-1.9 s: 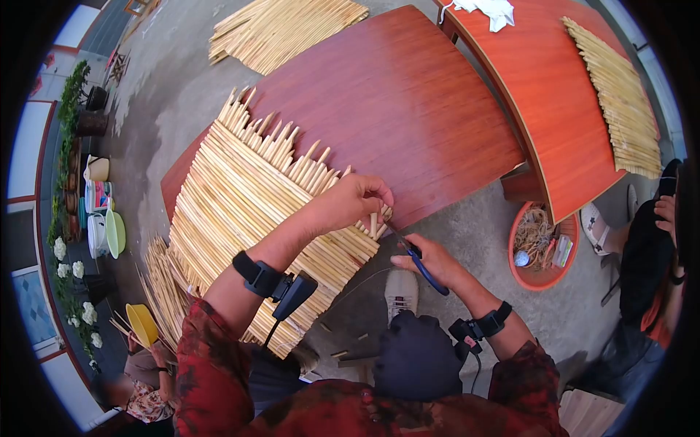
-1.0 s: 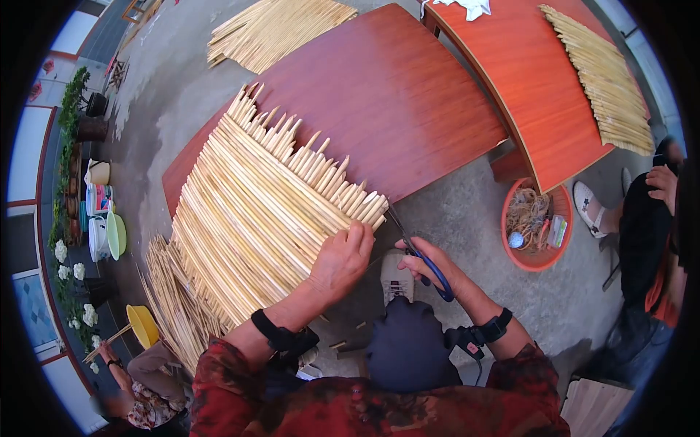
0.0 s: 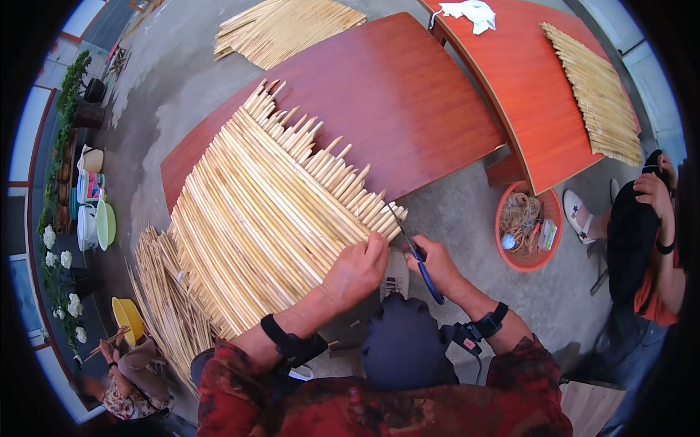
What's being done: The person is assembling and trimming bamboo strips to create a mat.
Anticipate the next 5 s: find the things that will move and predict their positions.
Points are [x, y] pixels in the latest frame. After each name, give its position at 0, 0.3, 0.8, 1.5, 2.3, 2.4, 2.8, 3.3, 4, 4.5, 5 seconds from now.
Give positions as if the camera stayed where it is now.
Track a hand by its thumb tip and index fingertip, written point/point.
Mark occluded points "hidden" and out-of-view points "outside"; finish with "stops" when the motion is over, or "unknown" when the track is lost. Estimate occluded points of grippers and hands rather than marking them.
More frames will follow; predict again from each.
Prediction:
blue-handled scissors: [416, 250] [412, 256] [412, 260] [415, 262] [404, 246] [403, 244] [402, 238] [395, 243] [414, 254] [480, 300] hidden
large stitched bamboo mat: [270, 213] [266, 219] [265, 222] [264, 221] [262, 222] [262, 219] [262, 219] [255, 220] [260, 218] [261, 216] [245, 226]
left hand: [373, 266]/[381, 240] [372, 272]/[379, 250] [369, 277]/[378, 252] [368, 279]/[377, 254] [365, 279]/[374, 255] [366, 280]/[375, 255] [366, 283]/[376, 256] [361, 285]/[371, 259] [364, 277]/[375, 249] [355, 278]/[353, 258] [260, 347]/[269, 338]
right hand: [407, 260]/[410, 251] [397, 263]/[405, 259] [398, 267]/[406, 259] [398, 264]/[404, 252] [384, 254]/[387, 246] [385, 252]/[390, 251] [382, 247]/[386, 240] [380, 252]/[387, 250] [408, 265]/[411, 266] [464, 307]/[467, 293] [474, 322]/[473, 313]

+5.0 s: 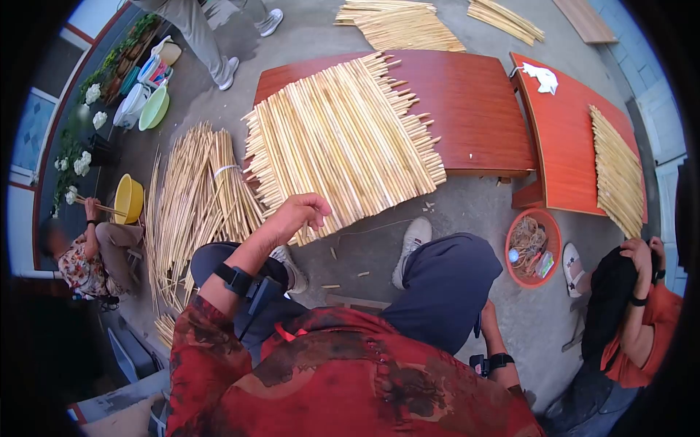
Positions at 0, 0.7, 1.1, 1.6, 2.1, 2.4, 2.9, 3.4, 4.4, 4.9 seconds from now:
blue-handled scissors: hidden hidden [508, 311] [450, 263] [415, 241] [414, 241] [438, 203] [417, 169] [310, 205] [302, 198]
large stitched bamboo mat: [340, 144] [340, 144] [339, 151] [362, 154] [359, 156] [356, 156] [348, 145] [350, 139] [344, 135] [333, 133]
left hand: [320, 225]/[330, 223] [274, 208]/[276, 215] [292, 212]/[293, 217] [317, 222]/[319, 229] [283, 186]/[284, 194] [286, 186]/[289, 190] [289, 196]/[291, 196] [351, 224]/[355, 217] [292, 203]/[296, 206] [282, 204]/[287, 208]
right hand: [473, 307]/[474, 300] [489, 297]/[489, 292] [511, 284]/[515, 278] [421, 274]/[421, 252] [400, 230]/[408, 233] [403, 225]/[408, 231] [427, 190]/[432, 190] [401, 172]/[407, 167] [296, 211]/[323, 215] [283, 206]/[316, 213]

